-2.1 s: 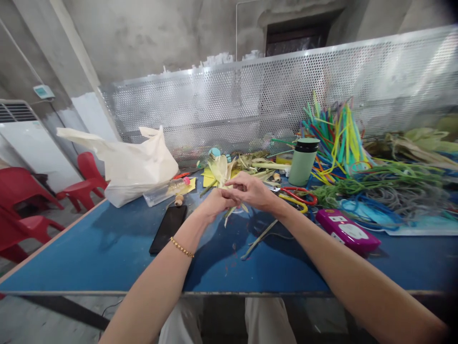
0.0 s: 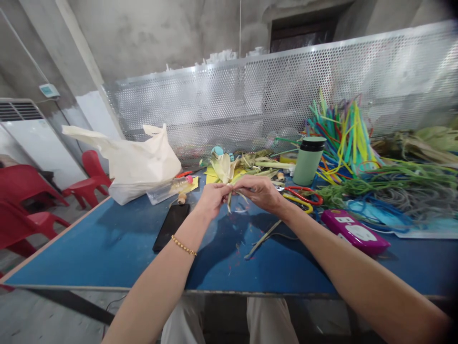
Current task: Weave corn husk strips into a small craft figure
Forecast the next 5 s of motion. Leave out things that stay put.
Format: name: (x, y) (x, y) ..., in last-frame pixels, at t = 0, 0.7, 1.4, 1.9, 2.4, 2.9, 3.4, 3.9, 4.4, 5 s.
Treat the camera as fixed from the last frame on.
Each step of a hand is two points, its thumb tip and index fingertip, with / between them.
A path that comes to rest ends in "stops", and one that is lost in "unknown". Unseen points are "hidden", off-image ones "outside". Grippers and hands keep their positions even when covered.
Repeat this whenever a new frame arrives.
small woven corn husk strip figure: (232, 189) (228, 186) (233, 184) (233, 183) (226, 188) (230, 187) (228, 189) (230, 188) (234, 181) (238, 182)
left hand: (237, 189)/(234, 192) (231, 181)/(228, 185) (235, 183)/(233, 183) (235, 181)/(232, 184) (231, 180)/(227, 181) (232, 181)/(229, 182) (230, 179)/(227, 182) (233, 180)/(229, 183) (237, 180)/(235, 182) (243, 183)/(238, 190)
right hand: (236, 189)/(232, 193) (240, 185)/(229, 184) (236, 183)/(236, 185) (236, 181)/(237, 184) (231, 191)/(233, 194) (235, 192)/(234, 197) (233, 196)/(227, 185) (233, 191)/(231, 190) (237, 179)/(239, 184) (235, 179)/(242, 183)

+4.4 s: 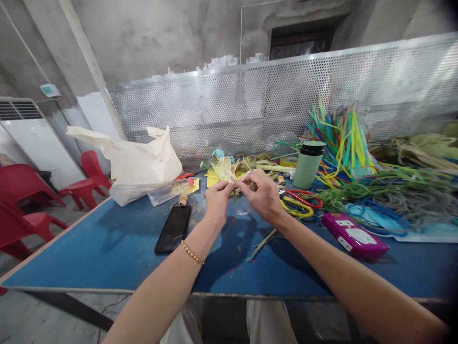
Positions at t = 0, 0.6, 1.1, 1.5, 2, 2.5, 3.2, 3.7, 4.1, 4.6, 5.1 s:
small woven corn husk strip figure: (237, 183) (241, 184) (243, 188) (242, 185) (240, 188) (242, 188) (243, 193) (244, 195) (241, 194) (244, 195) (245, 196)
left hand: (240, 183)/(237, 185) (245, 186)/(241, 192) (247, 187)/(243, 190) (245, 186)/(241, 190) (241, 185)/(237, 189) (244, 187)/(240, 192) (254, 197)/(246, 200) (249, 196)/(245, 202) (246, 198)/(241, 202) stops
right hand: (240, 182)/(241, 186) (238, 182)/(245, 185) (241, 184)/(246, 186) (243, 180)/(247, 187) (247, 192)/(243, 190) (247, 186)/(243, 186) (243, 188)/(243, 192) (244, 192)/(244, 195) (243, 189)/(244, 194) (255, 195)/(247, 190) (248, 193)/(250, 196)

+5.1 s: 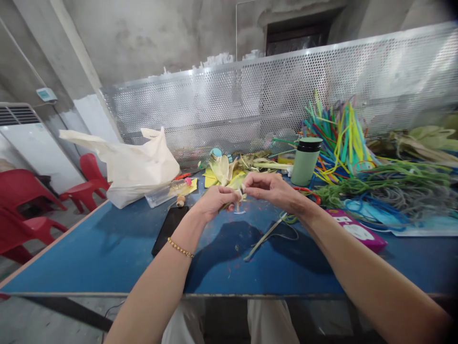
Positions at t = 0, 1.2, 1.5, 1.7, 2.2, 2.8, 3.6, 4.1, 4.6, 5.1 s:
small woven corn husk strip figure: (240, 195) (238, 199) (238, 200) (240, 201) (236, 203) (240, 205) (242, 202) (241, 193) (241, 188) (236, 186)
left hand: (243, 199)/(239, 202) (243, 204)/(235, 206) (242, 205)/(234, 206) (244, 207)/(236, 208) (239, 209)/(239, 211) (242, 211)/(236, 211) (250, 198)/(237, 206) (250, 192)/(234, 203) (247, 189)/(237, 200) (244, 186)/(238, 193)
right hand: (243, 192)/(245, 194) (238, 198)/(242, 201) (242, 199)/(242, 200) (240, 201)/(241, 201) (238, 202)/(238, 206) (235, 201)/(234, 202) (235, 188)/(237, 190) (237, 187)/(245, 193) (238, 181)/(245, 190) (237, 183)/(240, 189)

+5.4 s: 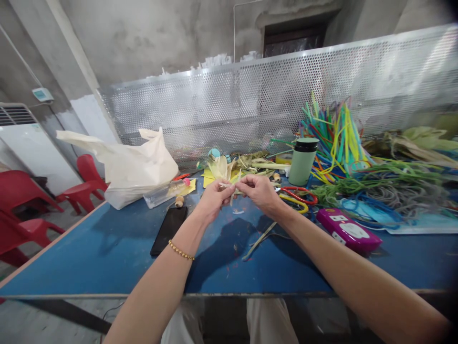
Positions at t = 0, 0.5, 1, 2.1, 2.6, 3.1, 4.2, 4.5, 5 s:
left hand: (241, 187)/(230, 189) (239, 187)/(229, 191) (237, 184)/(229, 189) (236, 188)/(235, 190) (240, 191)/(235, 194) (245, 195)/(236, 199) (230, 185)/(228, 188) (227, 184)/(226, 186) (237, 187)/(233, 189)
right hand: (235, 184)/(238, 190) (233, 184)/(236, 189) (234, 182)/(238, 188) (235, 185)/(237, 190) (234, 184)/(236, 191) (235, 184)/(240, 193) (233, 193)/(237, 199) (233, 195)/(236, 201) (226, 190)/(234, 198)

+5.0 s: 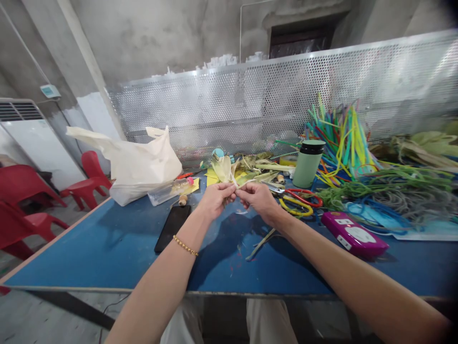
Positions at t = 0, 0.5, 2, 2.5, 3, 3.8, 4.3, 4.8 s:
small woven corn husk strip figure: (235, 188) (235, 188) (240, 193) (240, 194) (241, 195) (242, 198) (243, 197) (238, 192)
left hand: (242, 187)/(238, 189) (239, 187)/(237, 189) (248, 190)/(235, 197) (247, 193)/(235, 199) (248, 190)/(240, 199) (253, 198)/(241, 206) (253, 197)/(242, 205) (243, 185)/(237, 190)
right hand: (231, 190)/(239, 198) (233, 191)/(237, 198) (242, 185)/(244, 190) (242, 184)/(244, 189) (239, 187)/(241, 190) (239, 190)/(242, 193) (238, 188)/(242, 192) (236, 191)/(235, 192)

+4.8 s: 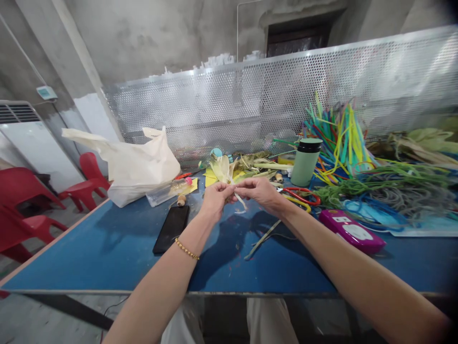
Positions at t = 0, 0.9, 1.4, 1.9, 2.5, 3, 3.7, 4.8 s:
left hand: (240, 185)/(234, 190) (237, 187)/(232, 190) (236, 189)/(231, 191) (238, 182)/(236, 191) (243, 192)/(235, 197) (244, 200)/(238, 201) (242, 192)/(235, 194) (241, 187)/(234, 191)

